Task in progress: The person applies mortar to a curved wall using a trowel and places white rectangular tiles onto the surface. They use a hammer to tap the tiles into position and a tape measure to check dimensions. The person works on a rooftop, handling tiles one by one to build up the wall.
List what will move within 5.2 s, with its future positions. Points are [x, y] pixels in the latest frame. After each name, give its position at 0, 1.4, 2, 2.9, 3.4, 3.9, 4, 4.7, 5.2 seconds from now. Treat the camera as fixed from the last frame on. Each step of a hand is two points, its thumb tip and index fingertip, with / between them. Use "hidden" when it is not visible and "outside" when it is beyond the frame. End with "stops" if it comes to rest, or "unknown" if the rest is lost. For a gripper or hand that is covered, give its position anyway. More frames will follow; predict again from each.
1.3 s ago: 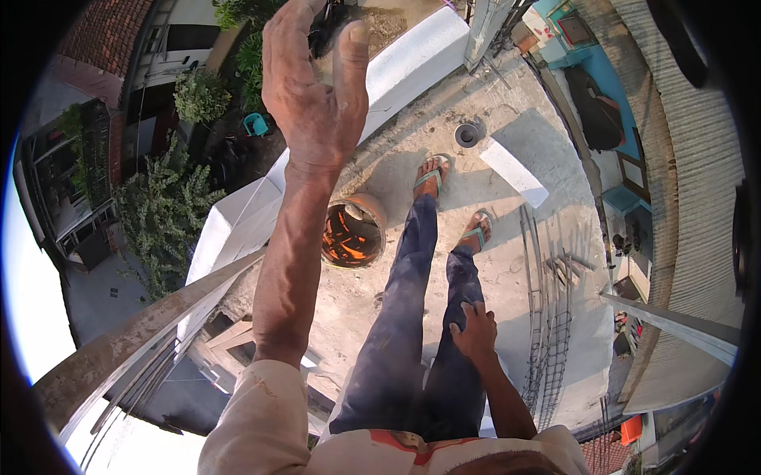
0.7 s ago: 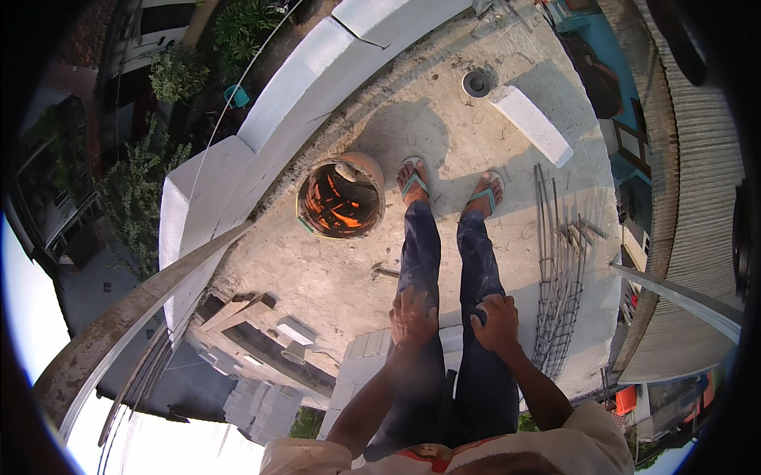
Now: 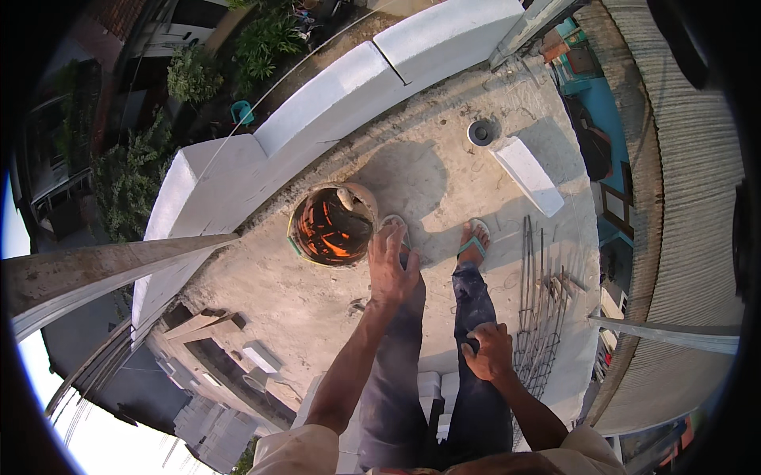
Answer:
claw hammer with wooden handle: [359, 306] [360, 320] [411, 237] [503, 78] [507, 77] [502, 81] [500, 83] [553, 42] [561, 27]
left hand: [414, 252]/[405, 225] [376, 306]/[382, 311] [378, 221]/[361, 198] [407, 42]/outside [410, 38]/[401, 8] [404, 39]/outside stops
right hand: [467, 347]/[472, 335] [417, 199]/[406, 183] [371, 231]/[358, 181] [495, 46]/[490, 49] [493, 43]/[488, 43] [486, 46]/[484, 46] [481, 46]/[481, 47] [518, 8]/outside [526, 3]/outside

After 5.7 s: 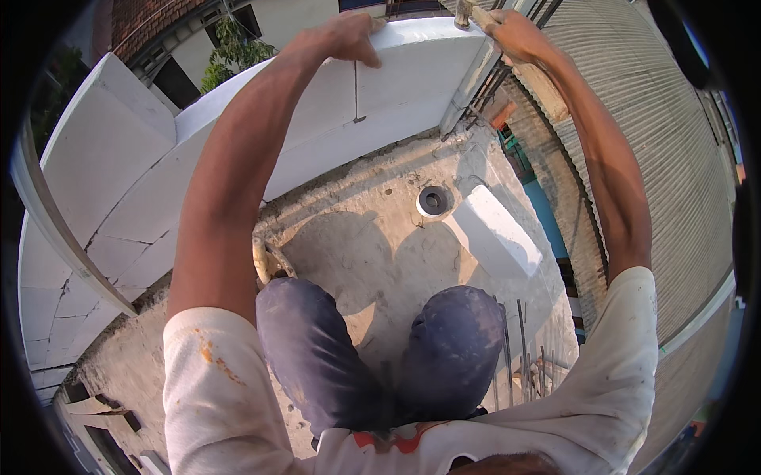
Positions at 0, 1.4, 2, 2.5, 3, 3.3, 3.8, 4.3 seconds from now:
claw hammer with wooden handle: [516, 53] [432, 267] hidden hidden hidden hidden hidden [393, 420]
mortar trowel with wooden handle: [264, 262] [264, 262] [264, 262] [260, 294] [275, 290] [294, 293] [310, 322] [268, 172]
orange mortar bucket with yellow handle: [274, 268] [274, 268] [274, 268] [274, 268] [228, 366] [264, 331] [266, 329] [239, 348]
left hand: [368, 64]/[378, 25] [346, 127]/[353, 72] [271, 439]/[296, 416] [176, 403]/[199, 388] [184, 299]/[200, 300] [213, 277]/[219, 284] [215, 265]/[221, 278] [199, 268]/[209, 280]
right hand: [486, 25]/[487, 27] [429, 285]/[429, 260] [261, 288]/[247, 283] [260, 256]/[264, 253] [313, 260]/[307, 252] [326, 271]/[321, 267] [350, 304]/[344, 296] [342, 184]/[345, 186]

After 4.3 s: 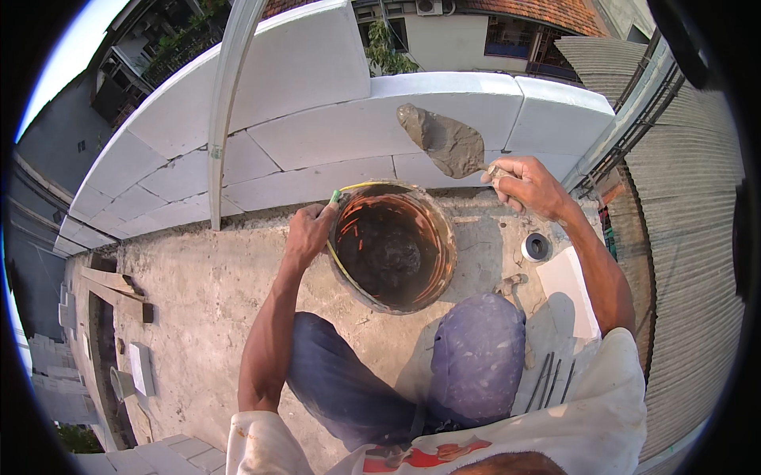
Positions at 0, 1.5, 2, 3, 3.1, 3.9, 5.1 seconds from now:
mortar trowel with wooden handle: [452, 147] [432, 265] [414, 292] [524, 88] [543, 96] [432, 257] [557, 98]
orange mortar bucket with yellow handle: [390, 247] [403, 255] [398, 253] [393, 249] [395, 247] [404, 252] [396, 248]
left hand: [333, 204]/[332, 221] [372, 205]/[362, 216] [360, 202]/[354, 216] [342, 206]/[341, 223] [344, 204]/[343, 222] [373, 201]/[366, 215] [343, 199]/[343, 215]
right hand: [494, 185]/[493, 189] [465, 274]/[461, 266] [445, 304]/[443, 297] [570, 120]/[561, 97] [581, 133]/[573, 109] [462, 265]/[458, 259] [587, 142]/[584, 130]

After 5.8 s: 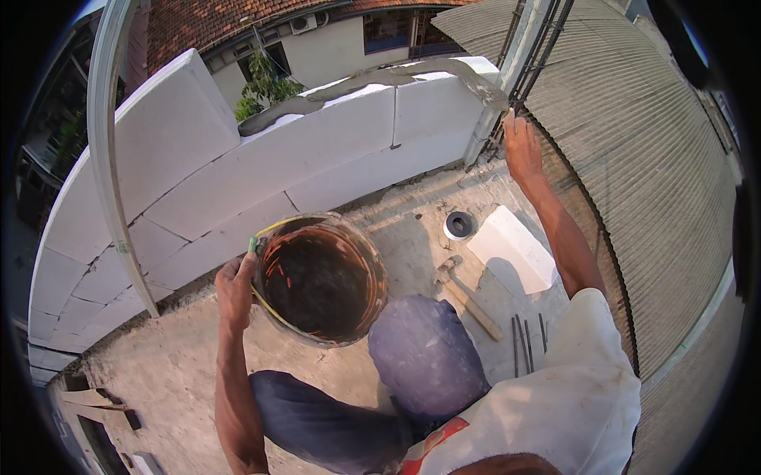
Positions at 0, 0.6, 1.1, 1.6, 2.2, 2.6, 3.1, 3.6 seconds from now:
mortar trowel with wooden handle: [485, 93] [347, 280] [351, 311] [445, 128] [487, 75] [392, 207] [350, 289] [340, 304]
left hand: [249, 253]/[254, 273] [265, 245]/[269, 261] [258, 248]/[262, 266] [248, 250]/[251, 273] [250, 250]/[254, 271] [257, 246]/[262, 265] [269, 252]/[271, 267] [247, 251]/[253, 266]
right hand: [511, 135]/[510, 112] [375, 281]/[364, 274] [384, 310]/[389, 300] [476, 167]/[465, 172] [504, 118]/[507, 103] [426, 242]/[429, 219] [385, 289]/[376, 283] [381, 312]/[377, 303]

